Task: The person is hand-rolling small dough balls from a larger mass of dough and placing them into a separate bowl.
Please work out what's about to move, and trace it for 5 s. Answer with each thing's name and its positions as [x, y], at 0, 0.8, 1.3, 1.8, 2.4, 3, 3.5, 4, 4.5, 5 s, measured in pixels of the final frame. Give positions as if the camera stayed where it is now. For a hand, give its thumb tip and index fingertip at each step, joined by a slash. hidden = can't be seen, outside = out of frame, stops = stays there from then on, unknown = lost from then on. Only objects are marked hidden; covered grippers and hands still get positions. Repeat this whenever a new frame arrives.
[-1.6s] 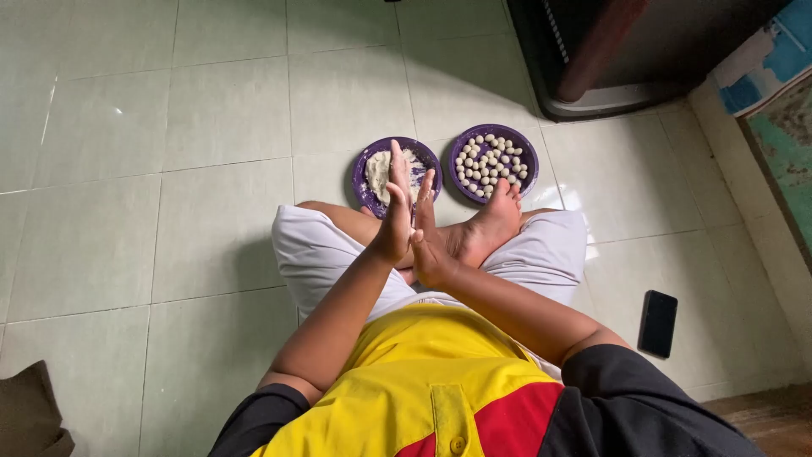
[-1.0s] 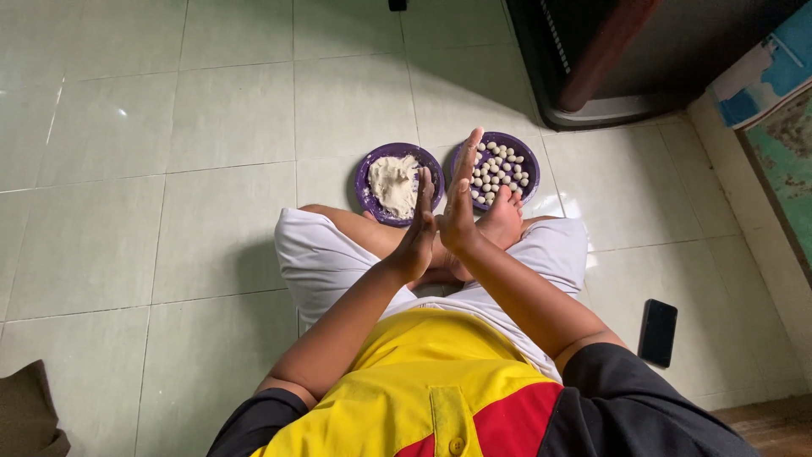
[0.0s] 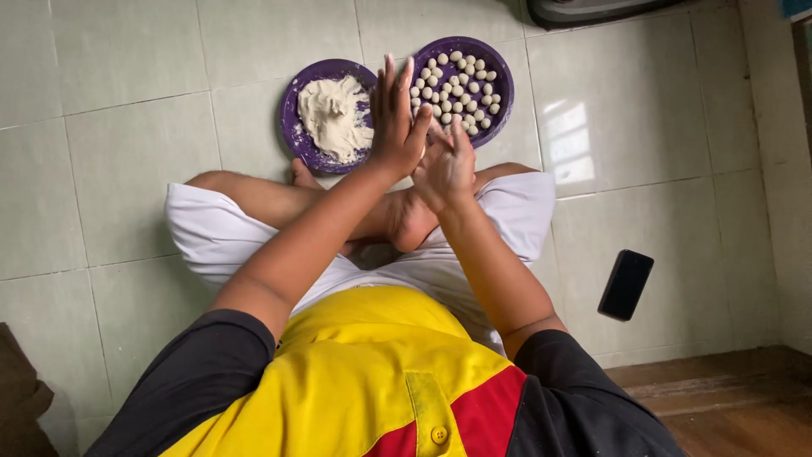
small dough ball: [429, 140] [452, 87] hidden hidden hidden hidden hidden hidden hidden hidden
left hand: [428, 108]/[411, 64] [404, 114]/[395, 84] [313, 151]/[283, 108] [311, 149]/[306, 110] [316, 149]/[323, 111] [321, 113]/[319, 105] [324, 115]/[307, 115] [328, 106]/[314, 128] [322, 135]/[321, 95] [325, 139]/[329, 100]
right hand: [458, 121]/[415, 109] [472, 52]/[467, 53] [335, 99]/[342, 73] [321, 145]/[325, 130] [322, 134]/[331, 124] [335, 105]/[341, 98] [343, 108]/[344, 101] [343, 112]/[344, 109] [315, 132]/[324, 111] [315, 130]/[320, 121]

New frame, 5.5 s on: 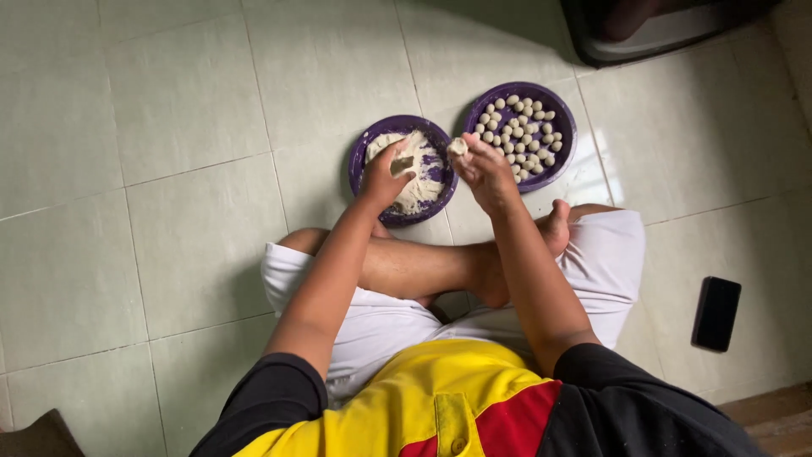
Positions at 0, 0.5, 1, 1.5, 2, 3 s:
small dough ball: [458, 147] [452, 180] [448, 170] [447, 175] [453, 173] hidden
left hand: [412, 173]/[407, 141] [452, 181]/[451, 179] [449, 167]/[441, 162] [442, 167]/[438, 167] [446, 167]/[443, 164] [422, 140]/[440, 137]
right hand: [464, 152]/[465, 135] [452, 187]/[456, 173] [446, 178]/[457, 155] [443, 178]/[446, 169] [445, 180]/[450, 158] [430, 192]/[440, 181]

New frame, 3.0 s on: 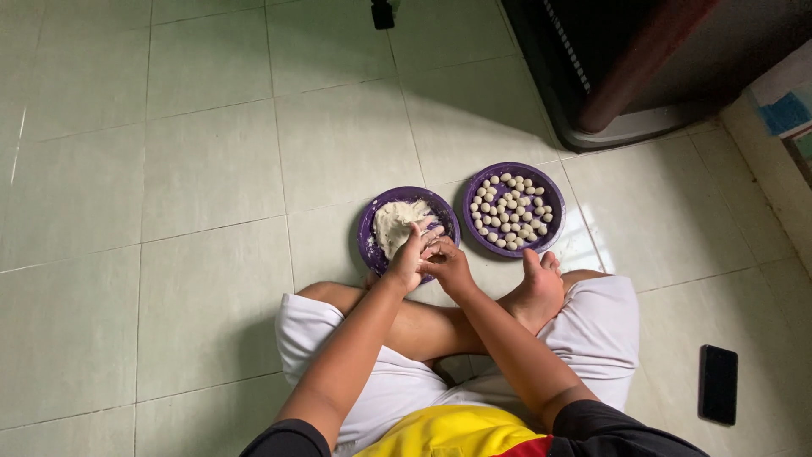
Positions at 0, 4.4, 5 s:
left hand: [407, 219]/[424, 216] [521, 255]/[502, 205] [496, 259]/[490, 230]
right hand: [416, 266]/[425, 255] [542, 277]/[542, 213] [567, 276]/[565, 211]

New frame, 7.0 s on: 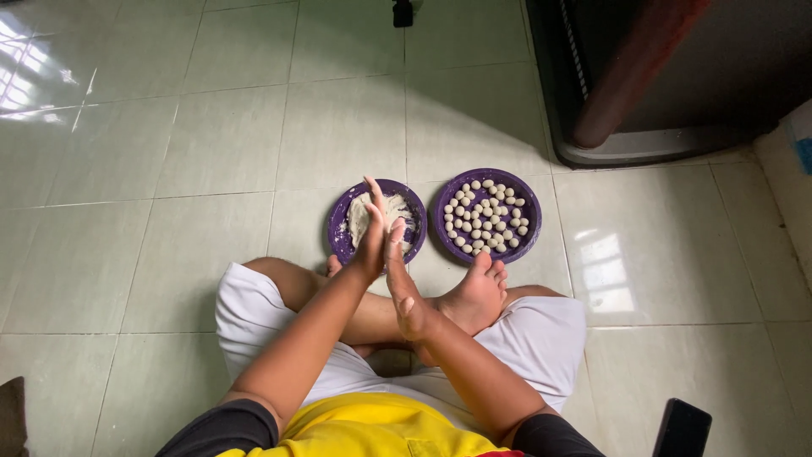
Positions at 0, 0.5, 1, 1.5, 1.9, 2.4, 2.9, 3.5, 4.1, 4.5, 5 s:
small dough ball: hidden hidden hidden hidden hidden [390, 228] [401, 227] [415, 225] hidden hidden hidden
left hand: [369, 207]/[375, 177] [379, 222]/[401, 183] [389, 236]/[402, 194] [434, 297]/[476, 268] [425, 276]/[459, 239] [360, 185]/[380, 156] [432, 268]/[460, 247] [380, 228]/[408, 172] [394, 235]/[417, 204] [400, 262]/[438, 216] [390, 237]/[407, 194]
right hand: [412, 304]/[395, 223] [421, 299]/[417, 220] [426, 295]/[417, 214] [527, 243]/[534, 185] [469, 246]/[487, 205] [401, 302]/[391, 228] [485, 241]/[497, 188] [426, 283]/[428, 207] [425, 294]/[429, 215] [454, 255]/[460, 197] [427, 282]/[423, 212]

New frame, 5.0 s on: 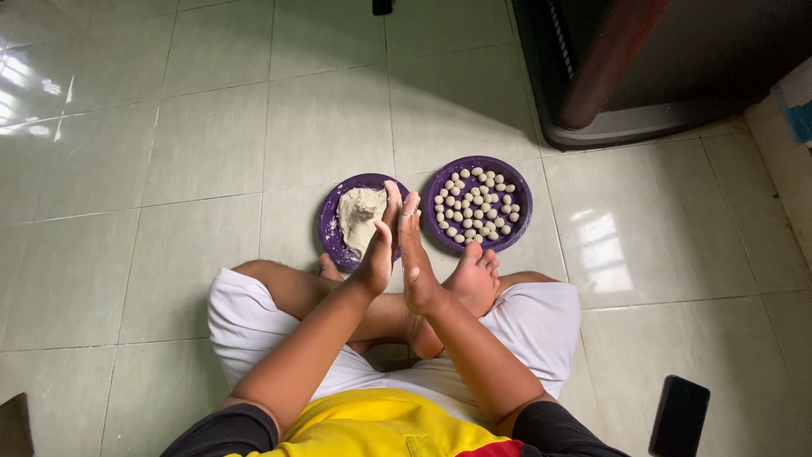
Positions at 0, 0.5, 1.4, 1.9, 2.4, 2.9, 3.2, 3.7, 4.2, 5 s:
left hand: [375, 228]/[393, 182] [380, 232]/[402, 176] [401, 253]/[425, 211] [413, 256]/[429, 205] [452, 245]/[459, 206] [500, 189]/[486, 161] [476, 166]/[483, 174] [464, 157]/[467, 166] [358, 230]/[346, 195] [367, 241]/[370, 225]
right hand: [416, 272]/[409, 199] [436, 242]/[421, 185] [448, 245]/[442, 188] [456, 235]/[448, 182] [497, 201]/[483, 170] [549, 188]/[511, 177] [543, 174]/[516, 177] [526, 161]/[506, 167] [474, 168]/[470, 163] [363, 231]/[367, 220]

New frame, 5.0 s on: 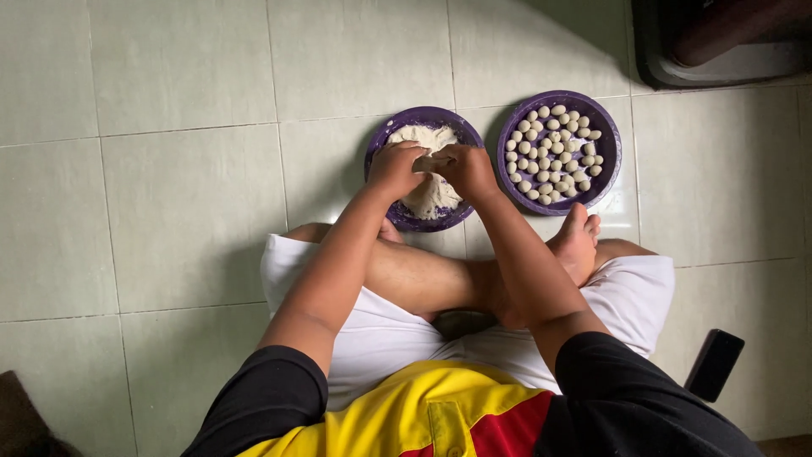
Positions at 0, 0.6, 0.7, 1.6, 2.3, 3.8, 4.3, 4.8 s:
small piece of dough: hidden [459, 153] [452, 144] [432, 145] [426, 142] [432, 138] stops
left hand: [426, 176]/[426, 154] [428, 178]/[423, 153] [427, 174]/[423, 148] [436, 147]/[430, 142] [425, 146]/[419, 134] [428, 136]/[430, 136] [434, 138]/[429, 130] [430, 135]/[426, 125]
right hand: [433, 168]/[437, 154] [465, 144]/[466, 137] [466, 149]/[462, 136] [429, 158]/[439, 149] [441, 153]/[439, 140] [434, 146]/[441, 129] [434, 147]/[438, 139] [431, 144]/[437, 132]

